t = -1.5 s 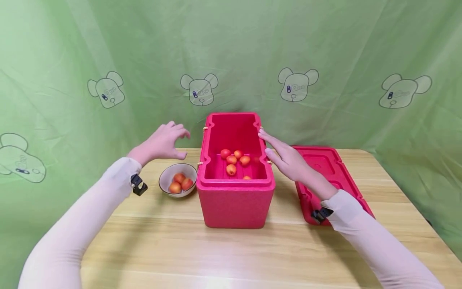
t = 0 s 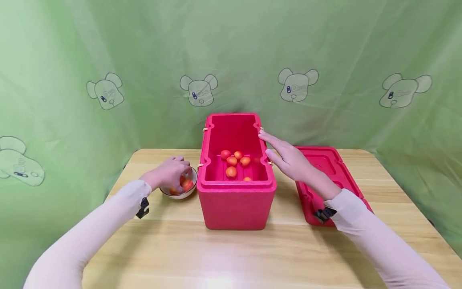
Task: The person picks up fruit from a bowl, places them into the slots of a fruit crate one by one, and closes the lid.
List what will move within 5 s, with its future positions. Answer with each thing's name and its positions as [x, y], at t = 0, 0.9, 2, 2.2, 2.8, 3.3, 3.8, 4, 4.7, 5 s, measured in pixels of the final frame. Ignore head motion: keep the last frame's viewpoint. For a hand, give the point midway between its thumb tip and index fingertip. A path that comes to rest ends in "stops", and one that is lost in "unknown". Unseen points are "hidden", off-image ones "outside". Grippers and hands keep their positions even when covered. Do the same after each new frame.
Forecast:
small orange-red fruit: [188, 185] [188, 184] [188, 183] [187, 180] [185, 171] [184, 164] [185, 132] [194, 121] [213, 109] [226, 102]
left hand: [200, 183] [201, 184] [201, 184] [200, 181] [198, 172] [197, 166] [198, 136] [207, 124] [226, 111] [239, 104]

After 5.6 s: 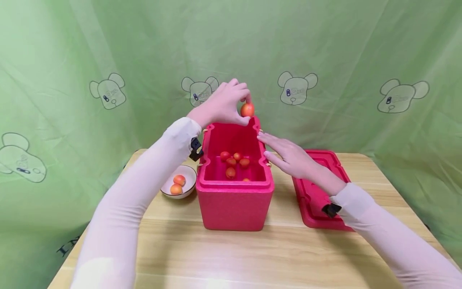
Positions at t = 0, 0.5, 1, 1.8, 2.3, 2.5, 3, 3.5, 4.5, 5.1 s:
small orange-red fruit: [248, 110] [249, 121] [241, 127] [233, 133] [245, 151] stops
left hand: [259, 112] [260, 122] [253, 129] [244, 136] [245, 135] [245, 134] [244, 131] [233, 122] [201, 123] [190, 147]

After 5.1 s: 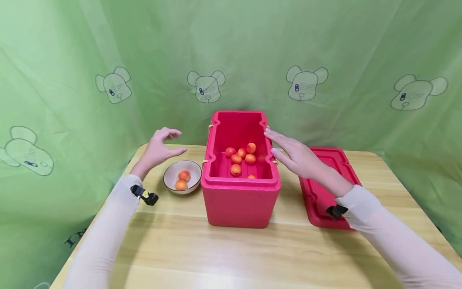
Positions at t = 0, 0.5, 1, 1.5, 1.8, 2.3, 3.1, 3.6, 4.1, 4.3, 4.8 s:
small orange-yellow fruit: [181, 185] [181, 185] [181, 185] [181, 183] [181, 184] [181, 184] [179, 170] [182, 155] [188, 133] [195, 122] [220, 112]
left hand: [195, 143] [196, 165] [197, 176] [196, 180] [194, 182] [194, 183] [193, 170] [196, 155] [201, 135] [207, 123] [234, 114]

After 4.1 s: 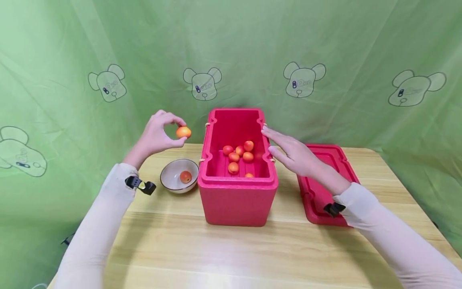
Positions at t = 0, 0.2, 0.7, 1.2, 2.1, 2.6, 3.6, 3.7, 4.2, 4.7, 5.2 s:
small orange-yellow fruit: [183, 132] [190, 121] [216, 111] [235, 124] [231, 139] [227, 140] hidden hidden hidden hidden hidden
left hand: [198, 133] [204, 122] [231, 112] [249, 125] [244, 140] [242, 140] [241, 139] [241, 139] [238, 131] [216, 126] [203, 138]

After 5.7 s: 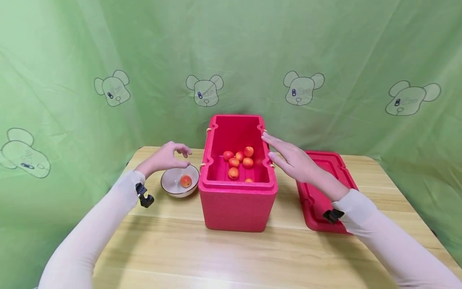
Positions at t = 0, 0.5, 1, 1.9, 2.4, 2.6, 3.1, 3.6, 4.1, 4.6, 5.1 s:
small orange-red fruit: [186, 181] [186, 181] [186, 181] [185, 180] [185, 170] [184, 164] [181, 148] [188, 122] [218, 115] [234, 125] [238, 133]
left hand: [202, 159] [200, 170] [200, 177] [199, 181] [198, 173] [198, 165] [194, 148] [200, 122] [229, 115] [245, 125] [249, 133]

